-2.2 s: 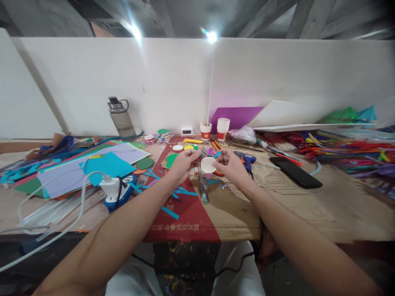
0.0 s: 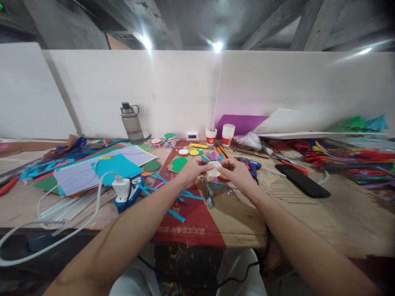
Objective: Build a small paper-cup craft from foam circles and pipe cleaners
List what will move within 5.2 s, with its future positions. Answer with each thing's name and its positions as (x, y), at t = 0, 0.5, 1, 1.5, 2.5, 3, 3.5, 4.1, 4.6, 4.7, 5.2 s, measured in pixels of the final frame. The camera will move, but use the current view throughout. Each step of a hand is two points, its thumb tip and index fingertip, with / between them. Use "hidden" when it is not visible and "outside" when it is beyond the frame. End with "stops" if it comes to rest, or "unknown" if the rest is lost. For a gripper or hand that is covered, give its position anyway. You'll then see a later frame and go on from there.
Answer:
paper cup base craft with green circle and colored strips: (214, 169) (213, 167) (210, 164) (212, 164) (204, 158) (199, 160) (204, 157) stops
blue hot glue gun: (252, 166) (252, 166) (252, 166) (252, 166) (250, 164) (250, 161) (246, 143) (240, 149) stops
left hand: (217, 166)/(213, 165) (218, 167)/(214, 166) (214, 162)/(210, 162) (216, 163)/(214, 161) (209, 158)/(202, 158) (204, 162)/(205, 159) (200, 159)/(203, 157) (203, 158)/(204, 159) stops
right hand: (216, 168)/(219, 168) (215, 168)/(218, 167) (219, 163)/(220, 164) (215, 167)/(219, 170) (248, 171)/(255, 170) (249, 165)/(253, 168) (242, 157)/(243, 157) (239, 162)/(241, 166) stops

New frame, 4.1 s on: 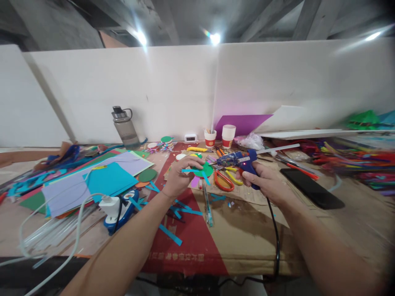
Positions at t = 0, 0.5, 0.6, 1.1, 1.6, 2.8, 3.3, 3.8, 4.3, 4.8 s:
paper cup base craft with green circle and colored strips: (205, 170) (205, 170) (205, 170) (205, 171) (205, 171) (193, 160) (190, 157) (191, 156) (193, 158) (196, 159)
blue hot glue gun: (243, 160) (243, 160) (243, 160) (242, 160) hidden (263, 155) (253, 169) (260, 176) stops
left hand: (201, 171)/(203, 171) (202, 171)/(203, 171) (202, 171)/(203, 172) (202, 172)/(203, 171) (202, 172)/(204, 172) (198, 165)/(191, 159) (194, 161)/(187, 158) (194, 160)/(187, 158) (195, 161)/(187, 161) (200, 164)/(191, 161)

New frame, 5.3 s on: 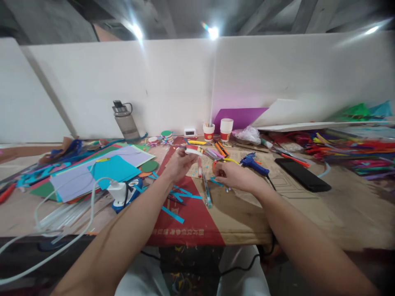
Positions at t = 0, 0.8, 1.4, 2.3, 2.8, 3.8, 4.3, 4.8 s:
paper cup base craft with green circle and colored strips: (193, 153) (205, 165) (202, 164) (202, 153) (203, 154) (202, 154) (204, 157) (201, 154)
short blue paper strip: (214, 164) (215, 160) (212, 161) (217, 156) (217, 156) (216, 157) (218, 161) (214, 160)
left hand: (197, 155)/(192, 152) (200, 165)/(201, 162) (201, 164)/(201, 160) (206, 157)/(203, 155) (207, 158)/(203, 157) (206, 158)/(203, 157) (208, 161)/(205, 159) (204, 158)/(201, 156)
right hand: (218, 179)/(217, 180) (220, 159)/(217, 161) (218, 163)/(210, 164) (220, 149)/(213, 153) (219, 148)/(213, 154) (218, 150)/(215, 153) (220, 147)/(213, 151) (221, 152)/(223, 158)

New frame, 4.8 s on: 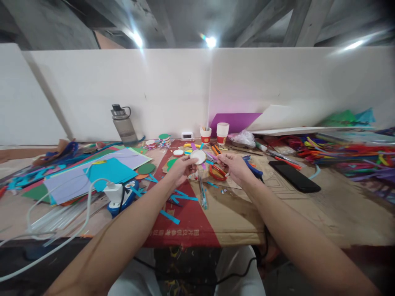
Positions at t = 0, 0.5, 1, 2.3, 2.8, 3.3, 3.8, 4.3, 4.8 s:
paper cup base craft with green circle and colored strips: (197, 157) (198, 156) (200, 159) (190, 154) (187, 150) (182, 156) (182, 160) stops
blue hot glue gun: (251, 165) (251, 165) (251, 165) (243, 162) (248, 147) (232, 150) (223, 157) stops
left hand: (201, 160)/(198, 158) (201, 160)/(198, 158) (203, 162)/(197, 161) (192, 155)/(187, 155) (188, 152)/(184, 152) (186, 151)/(185, 148) (186, 153)/(188, 150) stops
right hand: (217, 155)/(218, 161) (216, 154)/(212, 154) (217, 154)/(219, 156) (247, 170)/(250, 164) (243, 154)/(247, 150) (226, 161)/(230, 162) (222, 167)/(226, 169) stops

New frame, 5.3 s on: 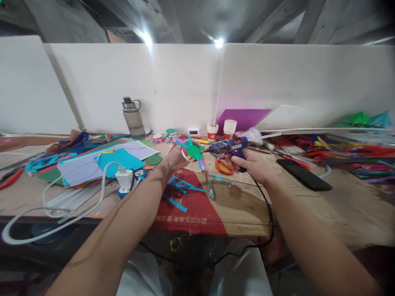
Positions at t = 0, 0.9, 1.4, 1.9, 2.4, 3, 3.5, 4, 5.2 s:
paper cup base craft with green circle and colored strips: (193, 151) (193, 151) (191, 144) (194, 146) (196, 149) (198, 153) (198, 154) (204, 160) (207, 159)
blue hot glue gun: (232, 148) (232, 149) (241, 144) (252, 155) (255, 160) stops
short blue paper strip: (220, 178) (220, 178) (220, 178) (220, 178) (219, 177) (219, 174) (218, 172) (220, 157) (216, 156)
left hand: (195, 145)/(197, 143) (195, 144)/(196, 142) (191, 137)/(193, 133) (196, 142)/(197, 138) (201, 147)/(201, 144) (201, 149)/(202, 149) (200, 149)/(201, 149) (209, 160)/(207, 154) (211, 156)/(213, 154)
right hand: (229, 157)/(235, 162) (230, 157)/(235, 162) (235, 151)/(239, 153) (249, 158)/(254, 162) (220, 176)/(221, 177) (220, 178)/(221, 181) (221, 178)/(218, 178) (221, 159)/(222, 158) (220, 159)/(215, 156)

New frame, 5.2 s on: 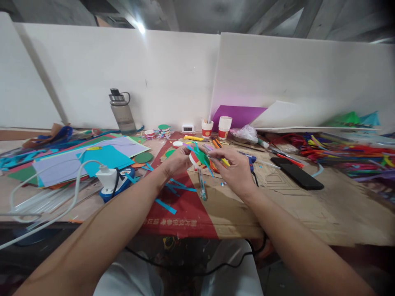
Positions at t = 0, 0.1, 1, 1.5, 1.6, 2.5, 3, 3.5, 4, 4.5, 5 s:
paper cup base craft with green circle and colored strips: (199, 158) (199, 157) (198, 155) (204, 139) (204, 138) (212, 150) (212, 150) (211, 150) (212, 149) stops
left hand: (203, 155)/(205, 152) (203, 155)/(205, 153) (200, 152)/(203, 151) (201, 144)/(200, 144) (201, 144)/(198, 143) (212, 152)/(210, 154) (212, 152)/(210, 155) (212, 154)/(207, 159) (213, 152)/(208, 157) (215, 161)/(211, 158) (213, 154)/(212, 155)
right hand: (212, 158)/(208, 154) (213, 159)/(207, 156) (213, 159)/(206, 159) (209, 159)/(210, 145) (210, 157)/(210, 149) (216, 151)/(217, 152) stops

